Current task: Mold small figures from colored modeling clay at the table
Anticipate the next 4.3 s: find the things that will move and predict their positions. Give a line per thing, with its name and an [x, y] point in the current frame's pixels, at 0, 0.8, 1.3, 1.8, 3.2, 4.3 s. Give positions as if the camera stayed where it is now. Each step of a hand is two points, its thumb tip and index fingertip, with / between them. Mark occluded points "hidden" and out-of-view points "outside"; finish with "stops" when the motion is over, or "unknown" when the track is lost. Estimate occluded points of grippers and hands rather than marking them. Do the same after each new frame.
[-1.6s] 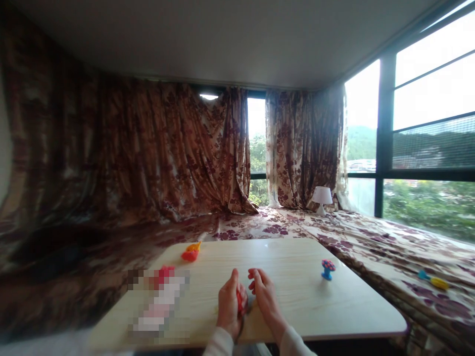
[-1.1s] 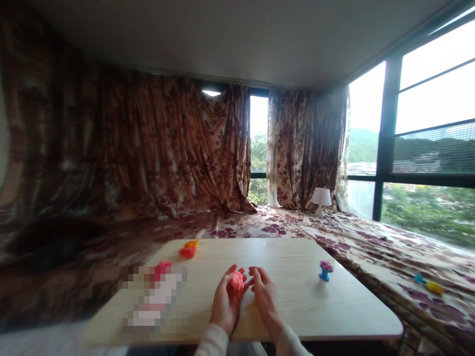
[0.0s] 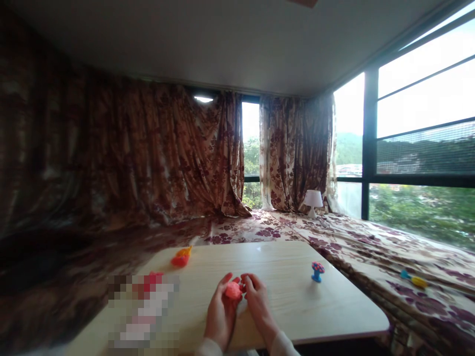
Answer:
pink modeling clay lump: [234, 292] [225, 306] [228, 284] [233, 282] [235, 287] [236, 288]
left hand: [229, 281]/[230, 274] [220, 274]/[223, 300] [226, 278]/[224, 276] [229, 276]/[228, 271] [235, 277]/[233, 280] [235, 278]/[236, 285]
right hand: [245, 276]/[240, 279] [245, 276]/[241, 278] [236, 282]/[234, 276] [235, 281]/[232, 285] [241, 276]/[237, 291] [238, 279]/[236, 293]

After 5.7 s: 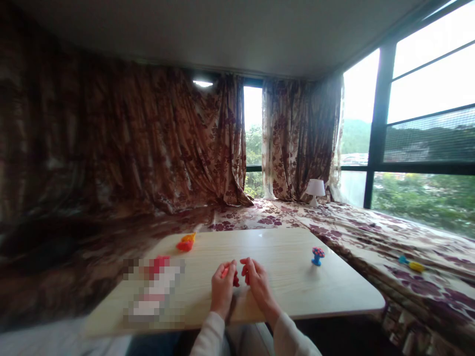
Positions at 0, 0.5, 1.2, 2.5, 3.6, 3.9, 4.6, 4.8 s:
pink modeling clay lump: [226, 272] [230, 271] [223, 283] [233, 270] hidden hidden hidden hidden
left hand: [237, 261]/[237, 269] [225, 258]/[232, 263] [223, 260]/[223, 277] [219, 258]/[233, 261] [230, 321]/[233, 283] [231, 319]/[233, 283] [226, 318]/[229, 282] [226, 315]/[229, 282]
right hand: [248, 257]/[240, 263] [247, 257]/[240, 265] [248, 257]/[242, 264] [248, 262]/[243, 255] [252, 262]/[251, 259] [251, 285]/[243, 278] [247, 272]/[247, 260] [253, 262]/[259, 252]

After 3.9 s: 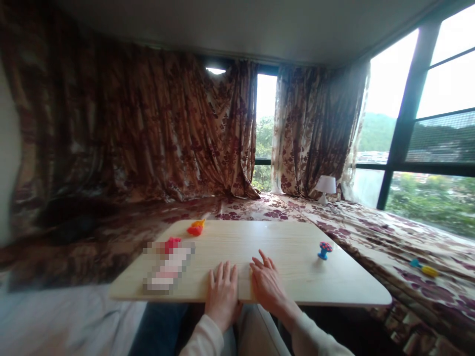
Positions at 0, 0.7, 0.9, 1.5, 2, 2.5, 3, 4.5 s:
left hand: [236, 299]/[238, 268] [232, 297]/[235, 266] [231, 294]/[235, 266] [227, 286]/[235, 266] [228, 290]/[235, 267] [230, 283]/[235, 268] [233, 292]/[234, 269] [233, 294]/[235, 269]
right hand: [256, 271]/[248, 264] [253, 259]/[253, 248] [259, 250]/[264, 242] [262, 265]/[257, 255] [262, 265]/[255, 257] [261, 265]/[254, 260] [266, 267]/[258, 263] [261, 278]/[252, 267]

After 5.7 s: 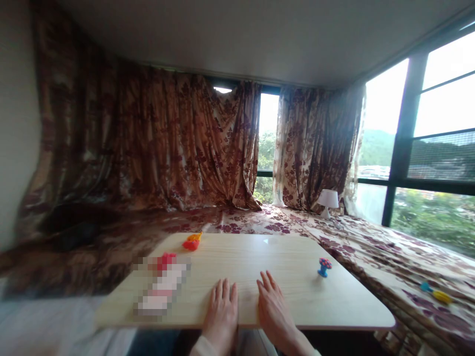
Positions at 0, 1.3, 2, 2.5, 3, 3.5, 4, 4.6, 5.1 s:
left hand: [231, 315]/[234, 287] [230, 316]/[235, 286] [230, 319]/[235, 286] [230, 316]/[236, 286] [232, 317]/[235, 285] [236, 316]/[236, 285] [237, 317]/[235, 285] [239, 319]/[235, 285] [239, 322]/[236, 285]
right hand: [261, 304]/[256, 285] [256, 307]/[250, 289] [255, 298]/[249, 286] [267, 289]/[262, 274] [248, 271]/[250, 261] [241, 285]/[236, 273] [261, 293]/[257, 278] [261, 285]/[259, 274] [248, 269]/[249, 262]

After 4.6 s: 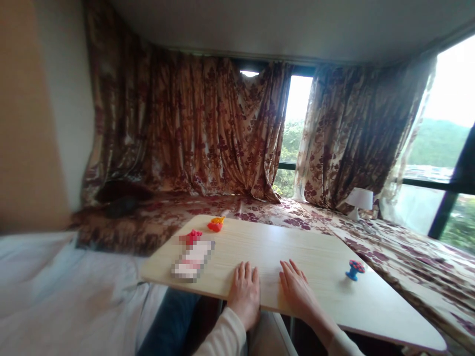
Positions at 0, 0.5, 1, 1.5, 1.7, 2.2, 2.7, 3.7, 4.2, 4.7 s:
pink modeling clay lump: hidden hidden hidden hidden hidden hidden [284, 270] [282, 277] [280, 269] [259, 261]
left hand: [260, 298]/[256, 268] [260, 300]/[257, 268] [259, 296]/[257, 266] [256, 296]/[256, 268] [255, 297]/[257, 267] [255, 294]/[256, 268] [255, 293]/[257, 268] [277, 293]/[270, 264] [280, 271]/[282, 262] [262, 265]/[262, 251]
right hand: [282, 272]/[280, 261] [269, 255]/[269, 249] [259, 261]/[256, 252] [277, 285]/[271, 266] [265, 263]/[262, 255] [275, 289]/[266, 271] [285, 265]/[282, 258] [373, 293]/[372, 279] [354, 271]/[366, 258] unknown

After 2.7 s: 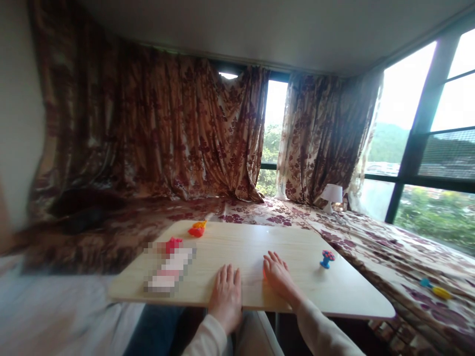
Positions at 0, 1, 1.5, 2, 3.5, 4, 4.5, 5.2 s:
pink modeling clay lump: [266, 269] [263, 276] [261, 268] [241, 263] stops
blue and purple clay mushroom figure: [327, 259] [327, 259] [326, 258] hidden [279, 245] [283, 245] stops
left hand: [237, 297]/[239, 271] [258, 293]/[252, 265] [261, 271]/[263, 261] [244, 267]/[244, 252] [239, 259]/[242, 254] [235, 260]/[235, 254] [239, 262]/[236, 253] [239, 264]/[237, 255]
right hand: [266, 264]/[264, 257] [342, 279]/[342, 267] [327, 261]/[336, 248] unknown

